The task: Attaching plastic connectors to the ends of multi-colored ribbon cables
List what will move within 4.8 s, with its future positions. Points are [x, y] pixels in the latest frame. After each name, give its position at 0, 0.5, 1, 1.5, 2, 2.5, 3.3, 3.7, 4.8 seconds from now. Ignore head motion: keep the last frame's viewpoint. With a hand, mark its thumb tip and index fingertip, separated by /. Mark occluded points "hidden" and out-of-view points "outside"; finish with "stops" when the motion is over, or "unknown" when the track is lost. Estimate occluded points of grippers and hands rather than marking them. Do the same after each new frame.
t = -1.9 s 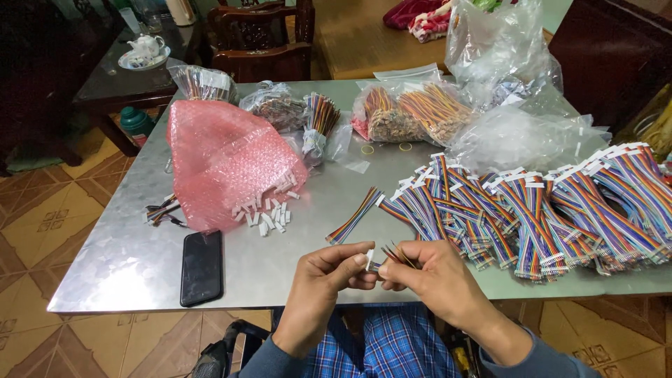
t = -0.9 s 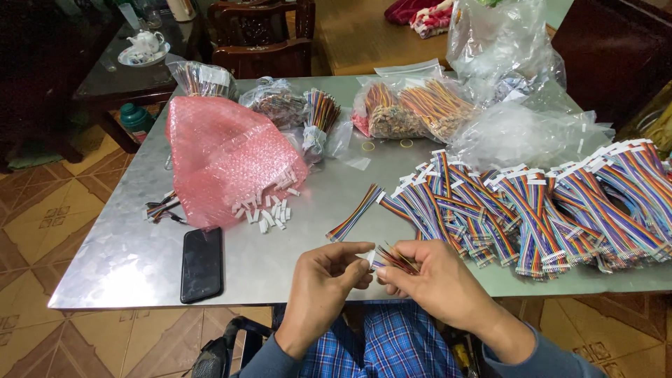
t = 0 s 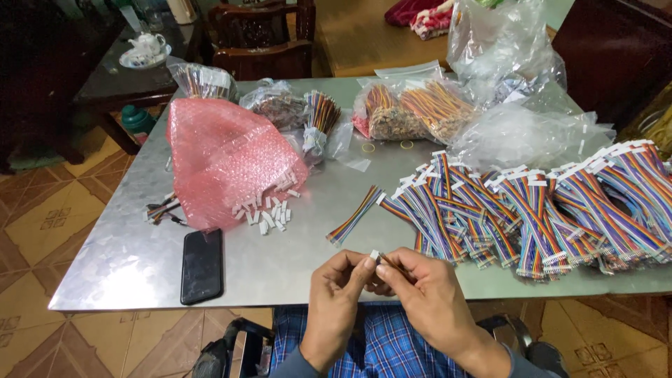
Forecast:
rainbow ribbon cable: [391, 275] [399, 268] [381, 259] [376, 258] [371, 257] [374, 257] [382, 316] [386, 330] [415, 323]
small white plastic connector: [374, 255] [395, 215] [375, 203] [366, 201] [356, 197] [361, 202] [352, 261] [339, 278] [364, 282]
left hand: [372, 259]/[379, 268] [409, 310]/[402, 323] [391, 308]/[381, 317] [387, 304]/[373, 317] [383, 299]/[362, 312] [386, 308]/[366, 315] [362, 277]/[348, 239] [378, 275]/[369, 281] [365, 286]/[366, 281]
right hand: [377, 269]/[376, 279] [399, 238]/[386, 244] [380, 282]/[388, 290] [374, 287]/[383, 292] [371, 290]/[381, 298] [380, 277]/[383, 278] [374, 277]/[382, 285] [370, 286]/[377, 296] [385, 272]/[383, 280]

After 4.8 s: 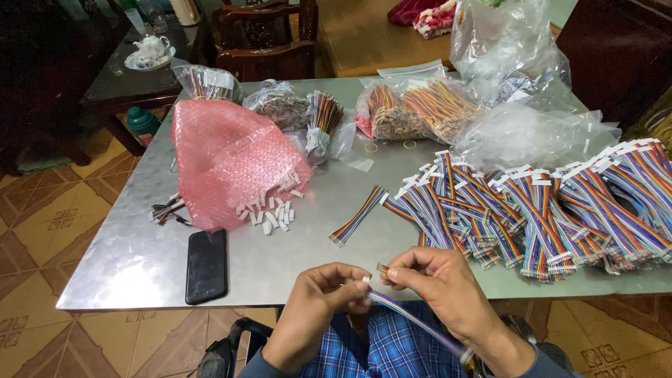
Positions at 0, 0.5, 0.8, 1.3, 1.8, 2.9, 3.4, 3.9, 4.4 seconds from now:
rainbow ribbon cable: [418, 322] [420, 328] [422, 330] [425, 329] [417, 302] [406, 303] [392, 297] hidden hidden
small white plastic connector: [366, 281] [371, 272] [373, 274] [377, 271] [376, 268] [361, 267] [351, 259] hidden hidden
left hand: [368, 286]/[369, 281] [367, 271]/[372, 267] [368, 272]/[374, 267] [376, 276]/[376, 267] [376, 272]/[377, 262] [359, 259]/[361, 279] [354, 253]/[350, 273] [339, 241]/[346, 238] [347, 262]/[336, 232]
right hand: [388, 271]/[386, 280] [385, 277]/[381, 283] [384, 277]/[383, 285] [391, 276]/[392, 285] [385, 272]/[383, 283] [376, 281]/[377, 289] [383, 302]/[394, 307] [403, 259]/[407, 244] [381, 262]/[379, 261]

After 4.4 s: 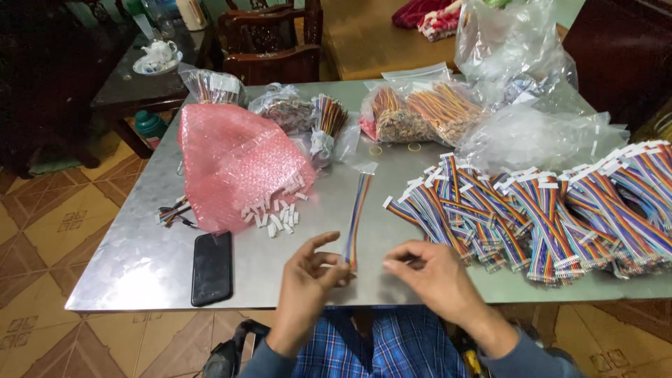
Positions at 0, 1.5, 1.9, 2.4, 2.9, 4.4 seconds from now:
rainbow ribbon cable: [355, 220] [402, 285] [402, 317] [402, 341] [412, 325] [431, 314]
left hand: [350, 265]/[340, 235] [391, 331]/[377, 285] [378, 310]/[371, 278] [384, 282]/[376, 294] [374, 270]/[374, 270] [315, 255]/[326, 243]
right hand: [384, 265]/[383, 264] [393, 260]/[392, 257] [380, 276]/[398, 288] [372, 296]/[388, 310] [376, 282]/[387, 291] [392, 278]/[398, 288]

